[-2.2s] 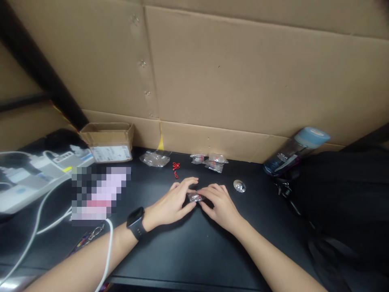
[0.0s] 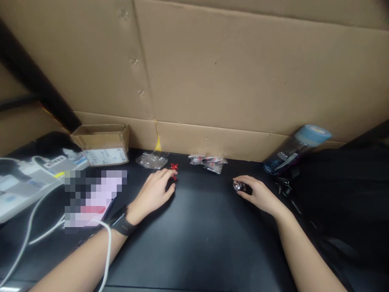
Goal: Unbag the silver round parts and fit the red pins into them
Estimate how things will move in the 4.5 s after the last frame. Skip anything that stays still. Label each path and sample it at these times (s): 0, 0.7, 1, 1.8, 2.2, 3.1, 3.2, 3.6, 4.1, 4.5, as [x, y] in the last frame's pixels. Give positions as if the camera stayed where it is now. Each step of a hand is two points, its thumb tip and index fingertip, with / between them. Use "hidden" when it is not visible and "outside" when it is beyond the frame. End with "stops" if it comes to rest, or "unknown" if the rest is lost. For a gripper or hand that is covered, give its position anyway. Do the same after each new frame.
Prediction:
silver round disc: [238, 185] [237, 185] [215, 195] [203, 201] stops
silver round disc: hidden hidden [239, 185] [239, 185] [235, 185] [228, 185] [211, 192] [200, 200] [197, 203] [197, 203]
red pin: [174, 177] [177, 179] [174, 177] [179, 184] [182, 186] [188, 190] [193, 196] [196, 201] stops
left hand: [173, 184]/[177, 176] [175, 187]/[179, 179] [169, 182]/[177, 173] [176, 184]/[176, 186] [180, 188]/[182, 186] [187, 192]/[189, 191] [192, 196]/[193, 198] [196, 200]/[196, 202] [196, 201]/[198, 203] [197, 202]/[199, 205]
right hand: [239, 190]/[233, 181] [239, 188]/[236, 181] [219, 201]/[213, 190] [207, 210]/[202, 197] [218, 201]/[214, 185] [228, 191]/[227, 179] [215, 201]/[214, 187] [203, 211]/[203, 194] [201, 215]/[200, 197] [200, 214]/[199, 197]

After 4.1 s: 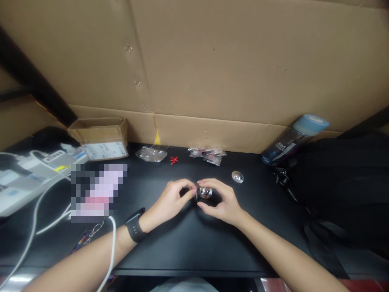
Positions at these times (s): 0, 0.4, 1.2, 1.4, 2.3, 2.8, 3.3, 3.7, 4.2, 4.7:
silver round disc: [198, 192] [196, 192] [197, 190] [197, 190] [197, 187] [198, 191] [200, 194] [202, 191] [185, 176] [190, 181]
red pin: [195, 191] [195, 192] [196, 191] [196, 192] [195, 189] [193, 191] [195, 195] [191, 186] [187, 176] [190, 182]
left hand: [196, 191]/[198, 193] [197, 191]/[199, 195] [197, 191]/[199, 192] [197, 193]/[199, 193] [197, 195]/[198, 183] [200, 201]/[198, 181] [199, 203]/[202, 191] [196, 198]/[200, 185] [185, 183]/[184, 172] [188, 189]/[191, 177]
right hand: [201, 203]/[200, 186] [200, 202]/[200, 186] [201, 201]/[201, 189] [200, 201]/[201, 190] [202, 199]/[204, 186] [202, 197]/[201, 188] [202, 194]/[201, 196] [205, 191]/[205, 192] [237, 180]/[233, 169] [239, 180]/[234, 174]

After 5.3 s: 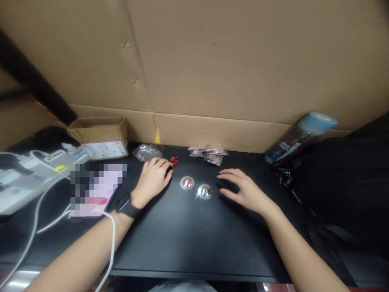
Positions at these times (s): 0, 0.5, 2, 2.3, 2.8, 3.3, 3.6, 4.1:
silver round disc: [205, 191] [203, 192] [202, 189] [200, 190] [198, 192] stops
red pin: [172, 165] [175, 170] [195, 188] [196, 188] [194, 192] stops
left hand: [172, 170]/[172, 166] [171, 169]/[172, 171] [197, 189]/[197, 188] [197, 189]/[198, 189] [196, 190]/[197, 194] stops
right hand: [222, 189]/[217, 178] [207, 198]/[201, 193] [204, 199]/[207, 194] [200, 201]/[206, 191] [198, 202]/[204, 196] [197, 205]/[202, 194] [197, 204]/[203, 193] [196, 205]/[205, 192]

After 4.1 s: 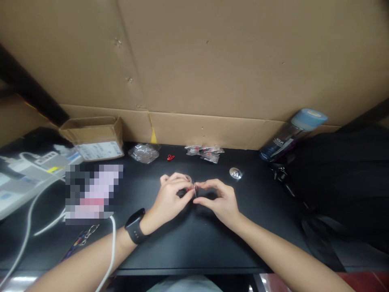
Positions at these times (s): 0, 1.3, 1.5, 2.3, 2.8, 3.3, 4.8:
silver round disc: [196, 191] [196, 189] [196, 192] [195, 192] [205, 184] [213, 180] [208, 192]
red pin: [193, 189] [198, 187] [198, 189] [198, 191] [209, 183] [216, 179] [212, 189]
clear plastic bag: [144, 152] [144, 152] [144, 152] [144, 152] [144, 152] [144, 152] [132, 149]
left hand: [193, 189]/[195, 191] [193, 188]/[194, 191] [194, 189]/[195, 191] [196, 198]/[198, 185] [191, 195]/[196, 176] [173, 174]/[179, 166] [126, 147]/[123, 136]
right hand: [194, 202]/[202, 189] [204, 190]/[208, 182] [202, 191]/[205, 186] [204, 188]/[208, 187] [213, 181]/[214, 181] [219, 175]/[219, 174] [215, 183]/[212, 179]

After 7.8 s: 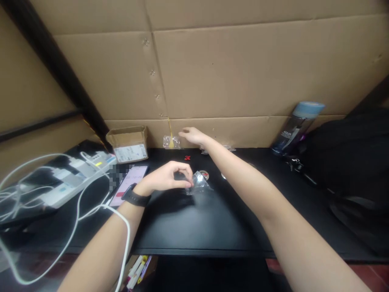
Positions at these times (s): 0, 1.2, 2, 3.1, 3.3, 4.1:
silver round disc: [224, 175] [228, 174] [229, 174] [215, 172] [215, 170] [214, 173]
red pin: [205, 175] hidden [204, 175] [203, 166] [203, 164] [208, 169]
red pin: hidden [230, 174] [231, 173] [217, 174] stops
clear plastic bag: [198, 184] [211, 186] [205, 195] stops
clear plastic bag: [171, 142] [177, 154] stops
left hand: [194, 188]/[193, 182] [208, 194]/[214, 184] [208, 177]/[209, 176] [209, 169]/[207, 167] [208, 166]/[209, 164] [214, 175]/[211, 165]
right hand: [178, 134]/[180, 133] [230, 171]/[227, 174] [231, 177]/[226, 174] [215, 175]/[213, 179] [218, 172]/[216, 176] [216, 177]/[209, 166]

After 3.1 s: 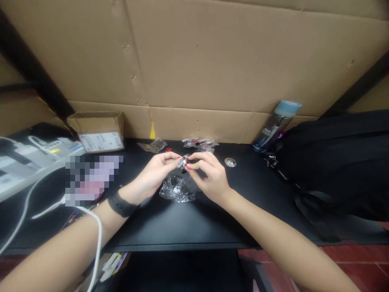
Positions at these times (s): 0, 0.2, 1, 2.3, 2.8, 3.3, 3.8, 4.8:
silver round disc: [185, 164] [184, 162] [182, 166] [192, 191] [192, 188] [190, 189] [186, 183] [180, 184]
silver round disc: [181, 163] [182, 163] [185, 166] [193, 191] [193, 189] [192, 190] [189, 187] [183, 189]
red pin: [188, 166] [188, 165] [188, 166] [194, 187] [193, 185] [192, 184] [187, 179] [184, 183]
left hand: [185, 162]/[184, 160] [183, 158]/[186, 156] [188, 168]/[188, 157] [181, 198]/[184, 185] [185, 195]/[187, 183] [189, 194]/[191, 182] [189, 190]/[190, 177] [182, 197]/[190, 172]
right hand: [189, 168]/[187, 172] [193, 165]/[191, 169] [191, 170]/[184, 158] [196, 199]/[191, 190] [192, 199]/[192, 189] [192, 201]/[193, 189] [188, 197]/[191, 182] [191, 191]/[184, 185]

